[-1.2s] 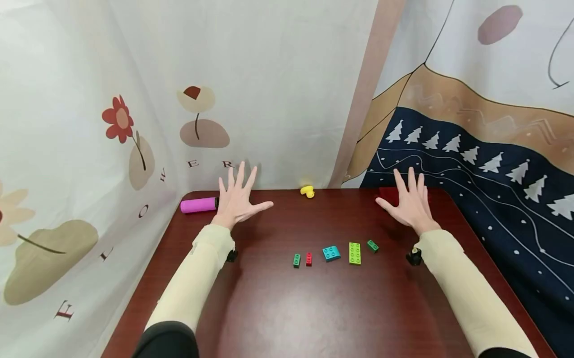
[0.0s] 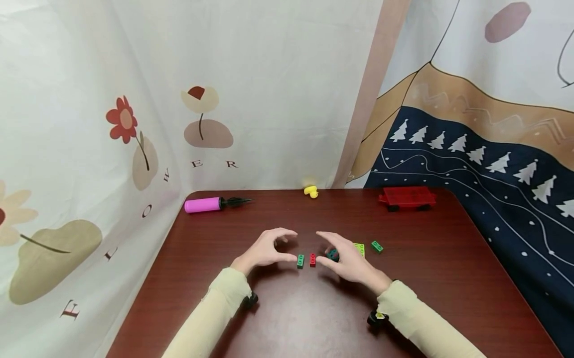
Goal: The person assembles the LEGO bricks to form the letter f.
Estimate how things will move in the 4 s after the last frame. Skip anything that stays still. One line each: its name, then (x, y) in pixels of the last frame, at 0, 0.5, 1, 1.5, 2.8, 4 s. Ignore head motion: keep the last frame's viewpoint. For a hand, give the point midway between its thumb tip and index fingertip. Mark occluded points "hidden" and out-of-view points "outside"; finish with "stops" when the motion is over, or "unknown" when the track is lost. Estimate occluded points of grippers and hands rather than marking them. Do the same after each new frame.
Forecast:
small red LEGO brick: (313, 261) (313, 258) (314, 251) (308, 244) stops
left hand: (289, 247) (294, 262) (297, 257) (299, 245) (300, 244) (302, 248)
right hand: (309, 247) (302, 258) (301, 254) (297, 245) (297, 244) (314, 232)

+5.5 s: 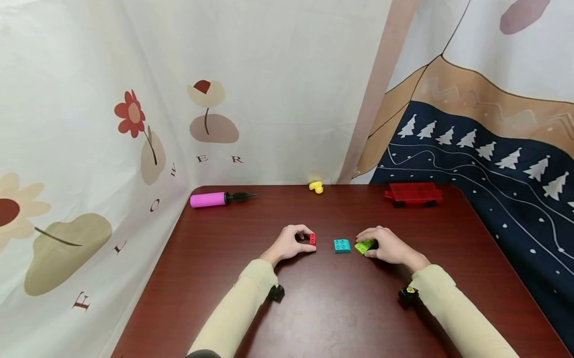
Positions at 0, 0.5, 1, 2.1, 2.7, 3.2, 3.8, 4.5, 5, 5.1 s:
lime green LEGO plate: (364, 246) (365, 240) (346, 238) (322, 238) (316, 236) stops
right hand: (353, 248) (351, 242) (332, 240) (307, 238) (300, 237) stops

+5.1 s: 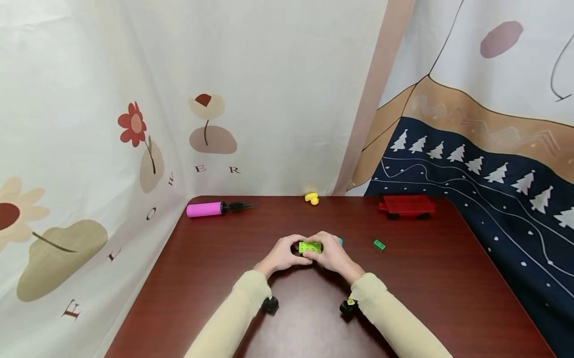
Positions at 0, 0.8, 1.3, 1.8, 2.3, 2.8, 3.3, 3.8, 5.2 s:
small green LEGO brick: (379, 245) (379, 245) (379, 245) (376, 244) (371, 240) (344, 234) (318, 237) (311, 240) (310, 244)
right hand: (296, 248) (333, 233) (368, 244) (364, 246) (360, 241) (332, 236) (306, 239) (300, 242) (299, 245)

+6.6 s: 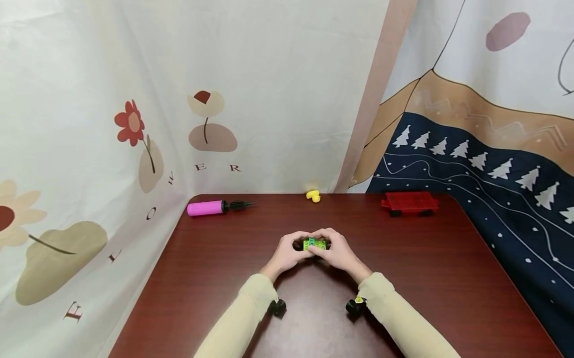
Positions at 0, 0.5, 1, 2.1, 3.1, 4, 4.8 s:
turquoise LEGO brick: (336, 239) (336, 239) (337, 238) (332, 230) (318, 237) stops
right hand: (301, 243) (327, 226) (326, 236) (316, 229) (302, 237) stops

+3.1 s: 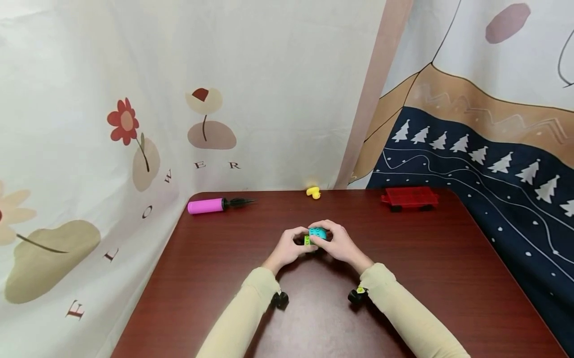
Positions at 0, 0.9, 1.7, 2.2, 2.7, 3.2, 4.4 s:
turquoise LEGO brick: (317, 234) (318, 235) (318, 235) (318, 234) (321, 222) stops
lime green LEGO plate: (309, 241) (308, 241) (308, 241) (308, 240) (316, 234) stops
left hand: (309, 242) (309, 243) (308, 242) (309, 240) (308, 230) (312, 234) (311, 235)
right hand: (302, 234) (302, 235) (301, 235) (302, 233) (307, 219) (311, 217) (313, 229)

